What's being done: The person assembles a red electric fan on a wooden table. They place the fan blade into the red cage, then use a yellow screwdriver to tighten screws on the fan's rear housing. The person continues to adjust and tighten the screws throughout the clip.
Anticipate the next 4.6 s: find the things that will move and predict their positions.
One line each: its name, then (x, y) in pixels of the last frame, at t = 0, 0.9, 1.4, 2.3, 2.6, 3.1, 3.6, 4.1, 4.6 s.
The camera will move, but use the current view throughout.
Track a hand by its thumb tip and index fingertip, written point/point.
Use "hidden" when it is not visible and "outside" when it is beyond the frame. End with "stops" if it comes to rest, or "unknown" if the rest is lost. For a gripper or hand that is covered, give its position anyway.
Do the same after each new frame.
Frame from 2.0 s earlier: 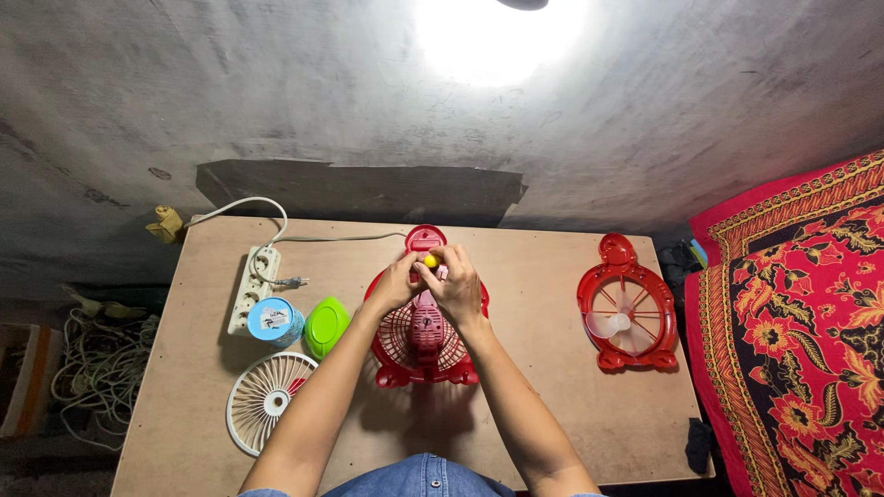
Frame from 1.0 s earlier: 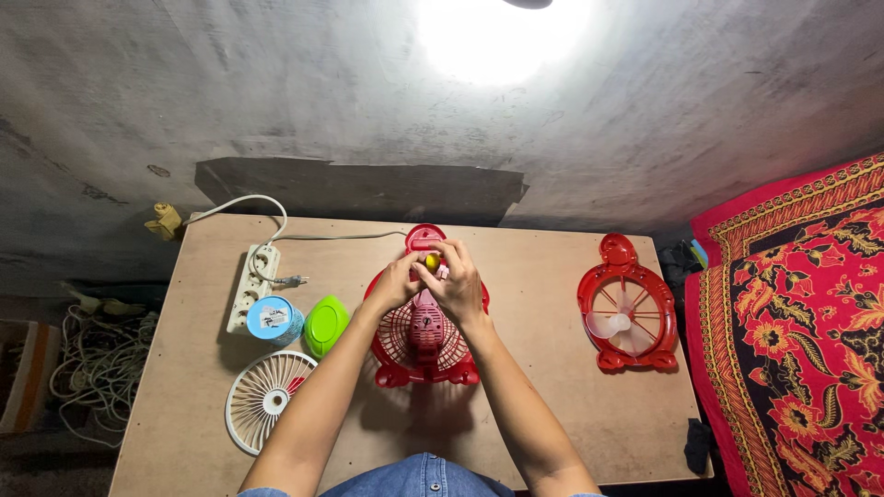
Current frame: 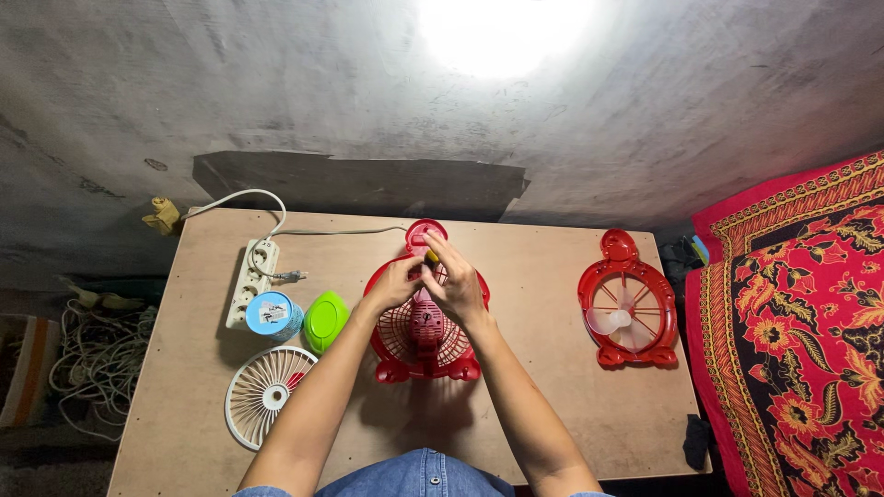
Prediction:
yellow-handled screwdriver: (431, 257) (447, 251) (442, 259) (445, 263) (447, 261) stops
left hand: (428, 276)/(429, 259) (436, 285)/(436, 279) (436, 285)/(437, 282) (438, 285)/(439, 258) (439, 281)/(440, 259) (445, 285)/(449, 266) (443, 288)/(449, 256) (445, 288)/(447, 255) (442, 284)/(440, 261)
right hand: (424, 268)/(427, 238) (441, 258)/(451, 240) (437, 265)/(443, 246) (447, 272)/(443, 250) (441, 268)/(452, 244) (450, 276)/(447, 248) (450, 278)/(447, 253) (447, 268)/(453, 252) (442, 262)/(456, 255)

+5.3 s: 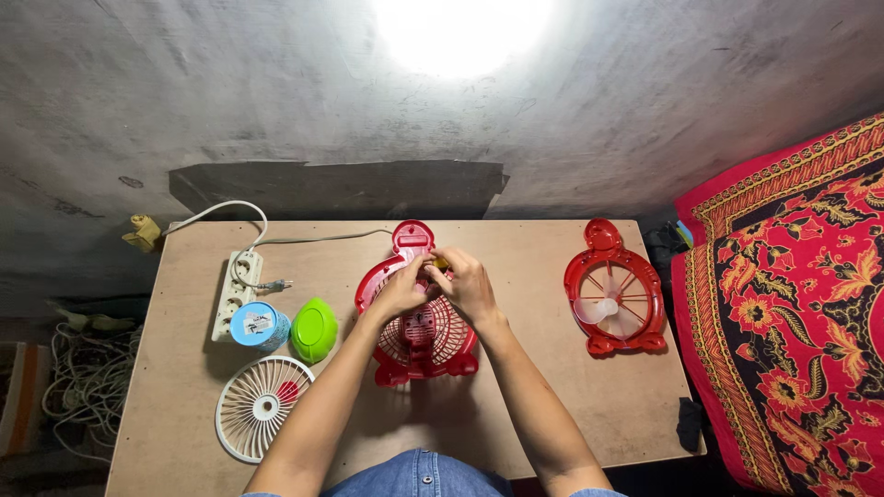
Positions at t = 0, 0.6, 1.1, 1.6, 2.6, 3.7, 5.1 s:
left hand: (425, 291)/(432, 256) (431, 287)/(434, 258) (432, 295)/(433, 263) (426, 291)/(426, 269) (426, 288)/(434, 275) (430, 285)/(442, 267) (426, 290)/(432, 275)

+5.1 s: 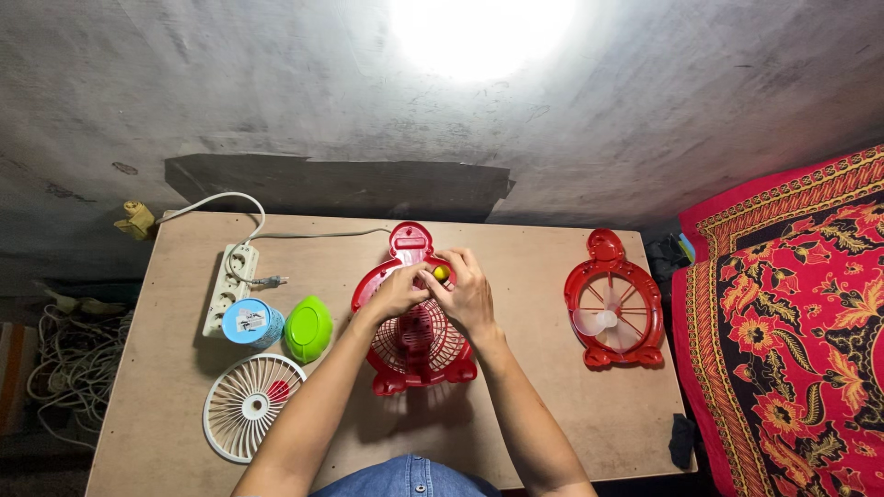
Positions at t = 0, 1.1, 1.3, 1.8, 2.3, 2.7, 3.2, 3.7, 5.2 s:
yellow-handled screwdriver: (441, 273) (437, 268) (434, 275) (436, 281) (452, 302) (447, 308) (435, 307) hidden (443, 303)
left hand: (426, 292)/(433, 276) (378, 298)/(355, 270) (375, 295)/(359, 267) (378, 294)/(362, 263) (424, 339)/(411, 284) (418, 349)/(419, 299) (421, 345)/(428, 312) (428, 327)/(423, 322) (439, 308)/(436, 289)
right hand: (426, 274)/(440, 254) (443, 273)/(447, 268) (442, 285)/(439, 275) (449, 283)/(454, 282) (454, 311)/(458, 294) (452, 313)/(448, 297) (441, 310)/(442, 305) (420, 306)/(441, 311) (435, 304)/(444, 294)

